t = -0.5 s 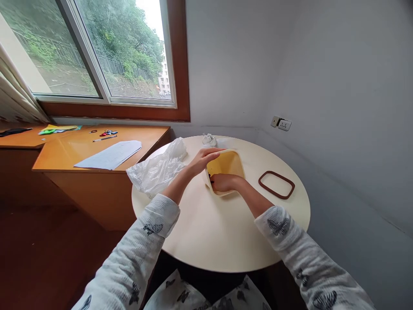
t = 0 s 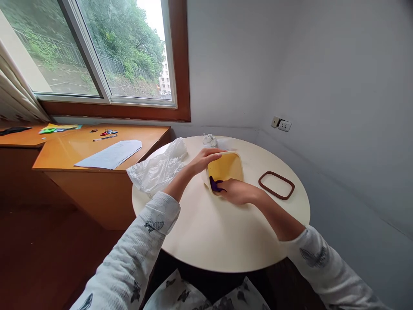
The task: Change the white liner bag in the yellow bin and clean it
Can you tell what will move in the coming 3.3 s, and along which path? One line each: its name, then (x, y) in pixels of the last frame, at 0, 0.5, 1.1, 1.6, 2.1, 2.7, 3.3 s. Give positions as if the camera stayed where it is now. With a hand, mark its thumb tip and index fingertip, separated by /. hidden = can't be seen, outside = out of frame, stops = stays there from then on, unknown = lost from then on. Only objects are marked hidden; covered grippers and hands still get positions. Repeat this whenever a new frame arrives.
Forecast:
yellow plastic bin: (225, 171) (223, 172) (229, 157) (226, 161) (226, 164) (225, 162) (219, 160)
purple cloth: (215, 185) (225, 185) (218, 171) (212, 174) (211, 173) (212, 177) (243, 167)
left hand: (223, 155)/(229, 153) (221, 153)/(227, 153) (220, 154)/(221, 144) (213, 146)/(219, 149) (214, 150)/(221, 152) (212, 149)/(218, 153) (209, 145)/(214, 151)
right hand: (224, 193)/(219, 198) (234, 190)/(225, 188) (213, 173)/(217, 178) (212, 180)/(218, 187) (211, 180)/(216, 184) (216, 181)/(219, 190) (243, 157)/(240, 165)

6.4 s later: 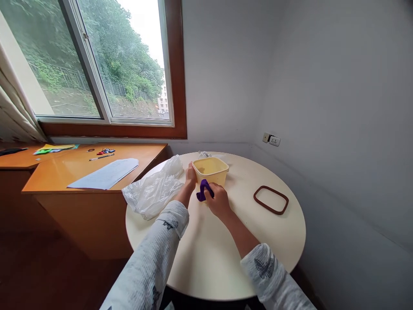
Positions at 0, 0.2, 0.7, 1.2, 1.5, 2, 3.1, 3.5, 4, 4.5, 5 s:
yellow plastic bin: (211, 173) (217, 173) (221, 179) (221, 176) (216, 171) stops
purple cloth: (205, 189) (212, 193) (241, 189) (256, 203) (252, 203) (239, 188) (201, 217) (213, 209) (224, 197) (221, 193) (221, 194)
brown bin rim ring: (271, 200) (271, 200) (271, 200) (271, 200) (266, 198) (245, 177) (202, 191) (197, 188) (200, 190) (207, 198) (207, 202)
left hand: (196, 160)/(201, 167) (202, 169)/(202, 173) (202, 192)/(200, 193) (223, 199)/(224, 200) (218, 190)/(216, 185) (212, 187)/(214, 185) (194, 184)/(205, 174) (185, 176)/(198, 172) (188, 177)/(204, 176) (197, 182)/(212, 180) (199, 185)/(216, 184)
right hand: (207, 189)/(206, 194) (214, 186)/(214, 193) (242, 182)/(241, 189) (252, 199)/(257, 196) (251, 199)/(253, 198) (239, 182)/(240, 184) (199, 215)/(198, 214) (213, 198)/(210, 200) (234, 186)/(226, 187) (232, 184)/(220, 183) (223, 193)/(223, 183)

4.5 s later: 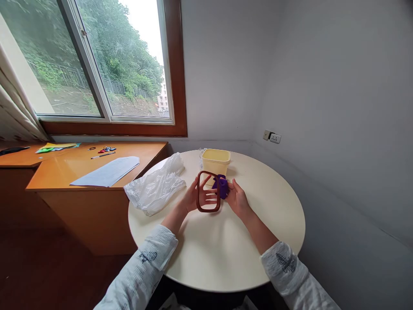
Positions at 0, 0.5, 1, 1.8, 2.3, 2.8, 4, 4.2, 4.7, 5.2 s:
purple cloth: (221, 187) (221, 189) (222, 192) (222, 196) (229, 192) (226, 192) (227, 194) (229, 193) (231, 194) (225, 195)
brown bin rim ring: (208, 191) (209, 195) (210, 199) (214, 204) (221, 204) (220, 211) (215, 195) (214, 190) (217, 199) (218, 214)
left hand: (198, 176)/(213, 175) (201, 179)/(217, 178) (203, 182)/(219, 181) (206, 186)/(221, 185) (210, 188)/(221, 187) (210, 186)/(217, 195) (204, 181)/(210, 180) (201, 179)/(206, 177) (204, 182)/(208, 186) (211, 192)/(213, 197)
right hand: (233, 179)/(220, 178) (224, 187)/(224, 178) (221, 187)/(225, 178) (221, 187)/(219, 185) (227, 186)/(225, 186) (224, 191)/(222, 190) (223, 185)/(226, 186) (225, 182)/(228, 184) (226, 185)/(228, 188) (221, 194)/(221, 193)

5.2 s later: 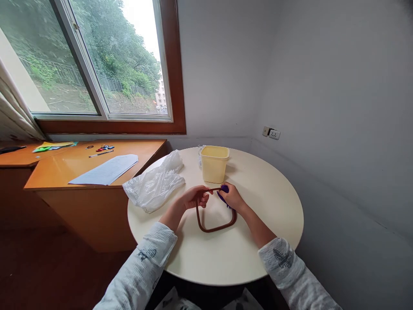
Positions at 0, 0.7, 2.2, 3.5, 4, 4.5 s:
brown bin rim ring: (216, 210) (216, 218) (212, 201) (209, 193) (209, 190) (209, 185)
left hand: (209, 188)/(211, 194) (216, 194)/(212, 200) (208, 183)/(204, 187) (201, 178)/(201, 182) (200, 176)/(201, 181) (196, 174)/(197, 180)
right hand: (219, 190)/(219, 190) (217, 195)/(217, 194) (219, 189)/(220, 189) (221, 182)/(223, 185) (220, 183)/(222, 185) (217, 185)/(220, 187)

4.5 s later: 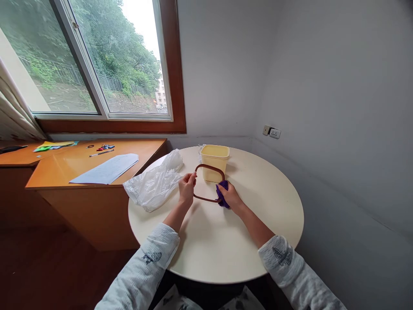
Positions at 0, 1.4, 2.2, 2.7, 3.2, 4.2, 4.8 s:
purple cloth: (223, 194) (221, 194) (215, 195) (217, 195) (226, 188) (224, 190) (246, 185)
brown bin rim ring: (208, 183) (207, 186) (203, 181) (203, 182) (206, 187) (210, 199) (232, 191)
right hand: (217, 183)/(220, 185) (216, 184)/(219, 186) (209, 195)/(214, 187) (215, 184)/(214, 189) (224, 179)/(224, 186) (221, 190)/(225, 195) (246, 191)/(245, 190)

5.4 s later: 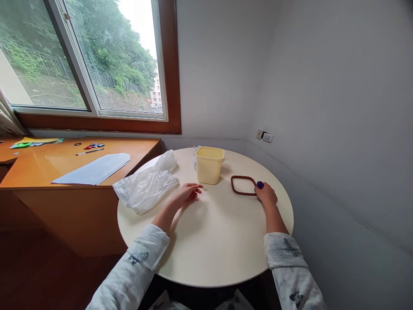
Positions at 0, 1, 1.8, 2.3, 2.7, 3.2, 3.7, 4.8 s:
purple cloth: (259, 185) (271, 181) (259, 186) (261, 187) (266, 192) stops
large white liner bag: (146, 183) (146, 183) (146, 183) (146, 183) (148, 183) (163, 180) (170, 183) (210, 196)
left hand: (201, 186)/(203, 188) (202, 187)/(202, 189) (202, 187)/(202, 188) (185, 176)/(186, 176) (186, 187)/(180, 179) (196, 181)/(197, 176) (189, 188)/(186, 184) (191, 196)/(195, 173)
right hand: (257, 188)/(260, 187) (270, 182)/(275, 174) (263, 187)/(265, 180) (261, 184)/(263, 177) (253, 182)/(252, 175) (226, 187)/(220, 181) (199, 200)/(193, 188) unknown

